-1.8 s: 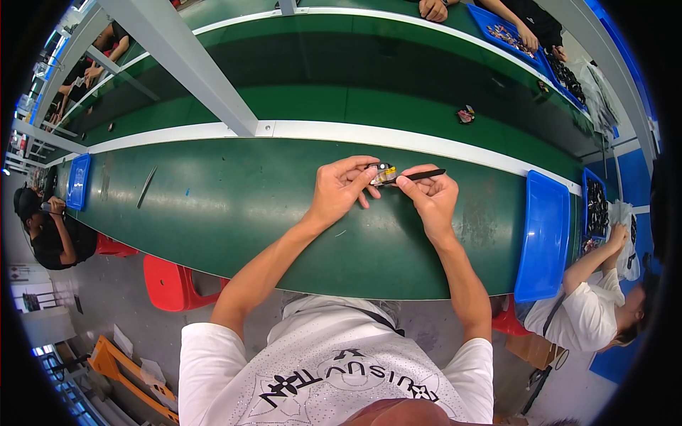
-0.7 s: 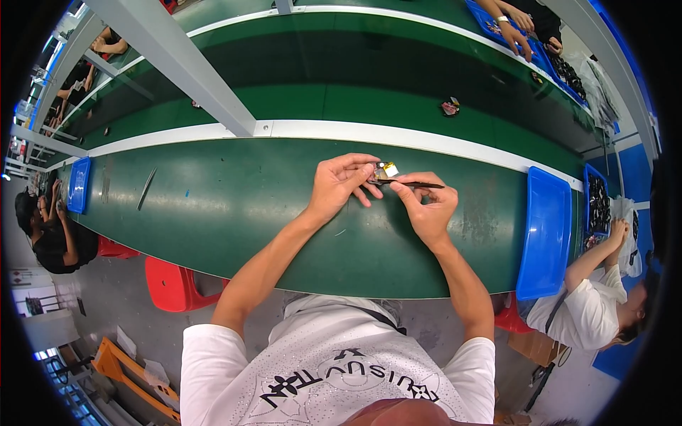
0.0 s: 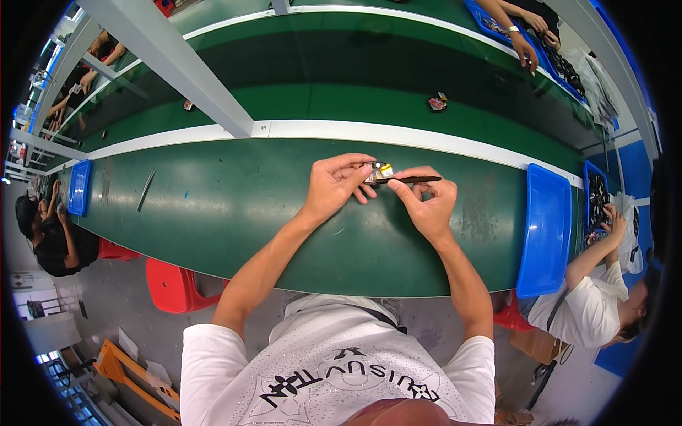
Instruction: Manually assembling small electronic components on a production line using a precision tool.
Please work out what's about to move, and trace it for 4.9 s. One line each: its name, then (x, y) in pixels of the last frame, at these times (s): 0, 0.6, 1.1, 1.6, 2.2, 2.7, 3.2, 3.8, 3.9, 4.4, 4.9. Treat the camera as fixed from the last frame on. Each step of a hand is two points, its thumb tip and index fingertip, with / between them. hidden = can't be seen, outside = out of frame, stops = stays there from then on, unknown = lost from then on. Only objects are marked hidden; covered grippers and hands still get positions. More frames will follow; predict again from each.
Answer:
black tweezers: (411, 180) (405, 185) (402, 196) (402, 203) (406, 177) (406, 171) (415, 167) (413, 167) (417, 173) (414, 175) (410, 175)
small black electronic module with battery: (379, 174) (379, 174) (378, 176) (377, 176) (365, 130) hidden hidden hidden hidden (283, 93) (283, 93)
small black electronic module with battery: (438, 102) (438, 102) (438, 102) (438, 102) (438, 102) (438, 102) (399, 127) (363, 151) (360, 162) (356, 163) (362, 165)
left hand: (368, 168)/(374, 160) (368, 170)/(374, 160) (372, 174)/(375, 162) (372, 176)/(374, 165) (355, 126)/(355, 120) (336, 73)/(333, 75) (385, 86)/(370, 89) (357, 126)/(348, 129) (354, 147)/(347, 145) (361, 169)/(360, 163) (364, 172)/(364, 162)
right hand: (393, 181)/(399, 176) (388, 185)/(394, 179) (385, 191)/(387, 191) (384, 193)/(383, 194) (391, 175)/(398, 172) (397, 168)/(405, 165) (400, 166)/(407, 160) (397, 166)/(403, 162) (399, 171)/(405, 168) (397, 177)/(403, 172) (393, 178)/(400, 172)

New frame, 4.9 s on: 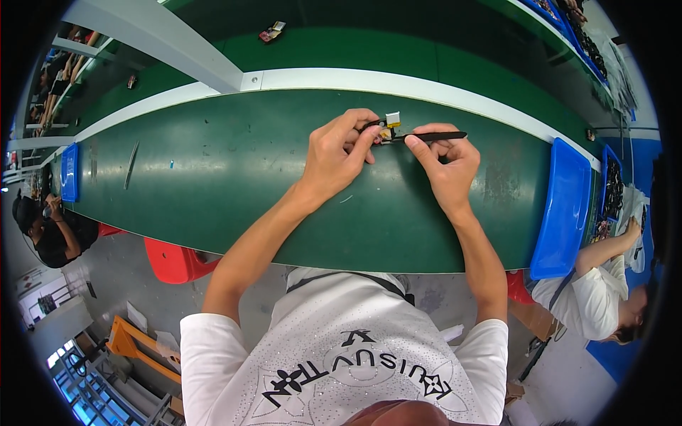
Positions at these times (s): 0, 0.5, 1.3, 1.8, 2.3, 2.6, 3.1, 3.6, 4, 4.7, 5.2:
black tweezers: (429, 136) (430, 135) (432, 135) (433, 136) (432, 149) (433, 146) (430, 146) (430, 145) (429, 142) (424, 151) (421, 156)
small black electronic module with battery: (386, 130) (389, 133) (386, 132) (389, 136) (389, 142) (390, 142) (389, 142) (389, 143) (387, 140) stops
left hand: (375, 130)/(375, 118) (378, 132)/(381, 122) (377, 132)/(378, 121) (380, 130)/(388, 121) (379, 134)/(391, 125) (382, 135)/(393, 125) (379, 133)/(392, 125) (379, 136)/(391, 126) (376, 132)/(385, 127) stops
right hand: (410, 139)/(417, 132) (414, 138)/(417, 132) (416, 137)/(417, 130) (416, 140)/(419, 131) (408, 148)/(416, 143) (407, 147)/(415, 142) (406, 147)/(414, 141) (406, 147)/(413, 141) (405, 146)/(413, 138) (400, 150)/(407, 142) (398, 153)/(405, 147)

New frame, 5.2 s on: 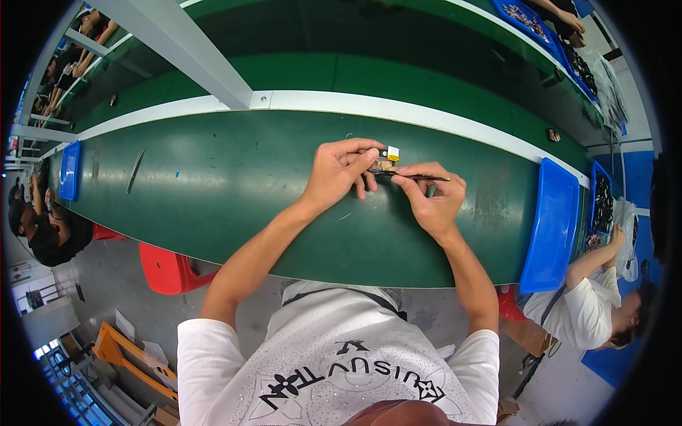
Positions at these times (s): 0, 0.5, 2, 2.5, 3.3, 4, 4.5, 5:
black tweezers: (417, 177) (410, 191) (433, 146) (435, 143) (426, 150) stops
small black electronic module with battery: (386, 161) (383, 165) (307, 58) stops
left hand: (374, 153)/(383, 148) (378, 166)/(382, 156) (364, 91)/(361, 82) (412, 171)/(400, 171) (407, 175)/(404, 173) stops
right hand: (396, 175)/(403, 169) (391, 182)/(392, 184) (422, 143)/(429, 140) (421, 142)/(428, 142) (415, 148)/(421, 143) stops

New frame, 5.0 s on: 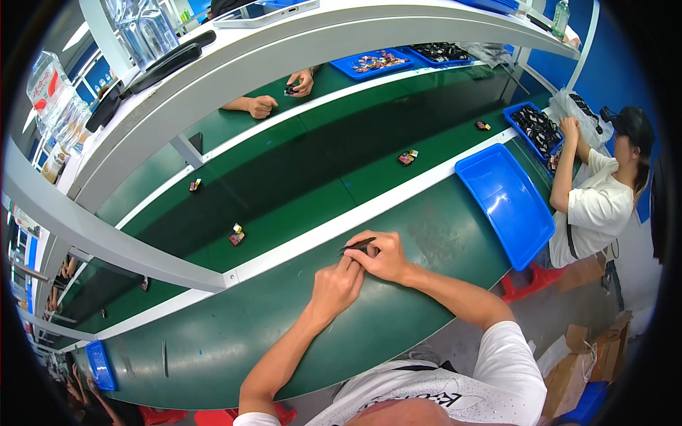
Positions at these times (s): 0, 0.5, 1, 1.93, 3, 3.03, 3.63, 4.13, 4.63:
black tweezers: (358, 245) (359, 243) (365, 242) hidden (374, 228) (374, 228) (374, 225) (372, 231) (361, 235)
small black electronic module with battery: (407, 158) (407, 158) (407, 158) (407, 158) (407, 158) (407, 158) (407, 158) (407, 158) (352, 177)
left hand: (360, 269)/(358, 267) (360, 268)/(358, 266) (362, 268)/(360, 264) (364, 261)/(364, 258) (370, 265)/(368, 263) (371, 264)/(369, 262) (371, 265)/(367, 265) (354, 255)/(346, 264) (343, 177)/(335, 183)
right hand: (350, 250)/(351, 242) (350, 248)/(351, 241) (351, 246)/(357, 241) (355, 239)/(363, 238) (366, 233)/(365, 224) (366, 233)/(366, 225) (366, 232)/(367, 222) (362, 239)/(385, 251) (352, 242)/(379, 250)

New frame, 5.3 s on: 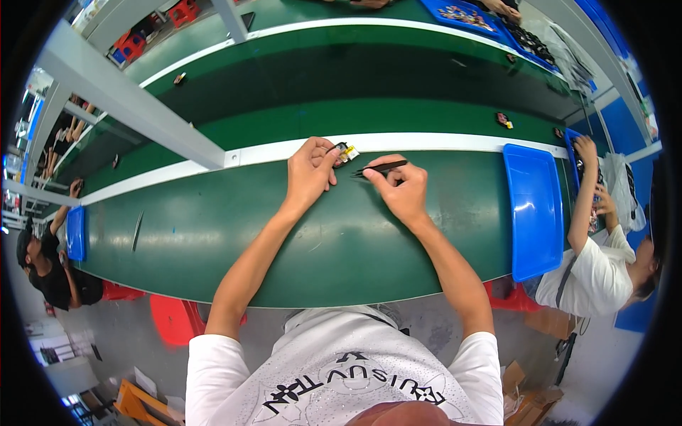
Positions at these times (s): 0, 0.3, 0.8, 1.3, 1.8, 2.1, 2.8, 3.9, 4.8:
black tweezers: (382, 167) (386, 172) (391, 172) (391, 171) (393, 169) (395, 169) (397, 171) (391, 181) (389, 183)
small black electronic module with battery: (344, 154) (342, 161) (354, 171) (353, 172) (355, 174) (357, 174) (358, 174) (353, 182) (348, 176)
left hand: (337, 150)/(334, 150) (339, 159)/(338, 152) (351, 170)/(350, 162) (352, 170)/(350, 165) (354, 172)/(352, 166) (354, 172)/(353, 166) (350, 167)/(357, 166) (348, 178)/(357, 170) (342, 169)/(351, 165)
right hand: (369, 171)/(375, 166) (368, 177)/(373, 172) (373, 174)/(379, 170) (374, 174)/(380, 170) (374, 174)/(379, 171) (377, 173)/(381, 169) (376, 176)/(381, 171) (370, 184)/(375, 181) (369, 185)/(374, 180)

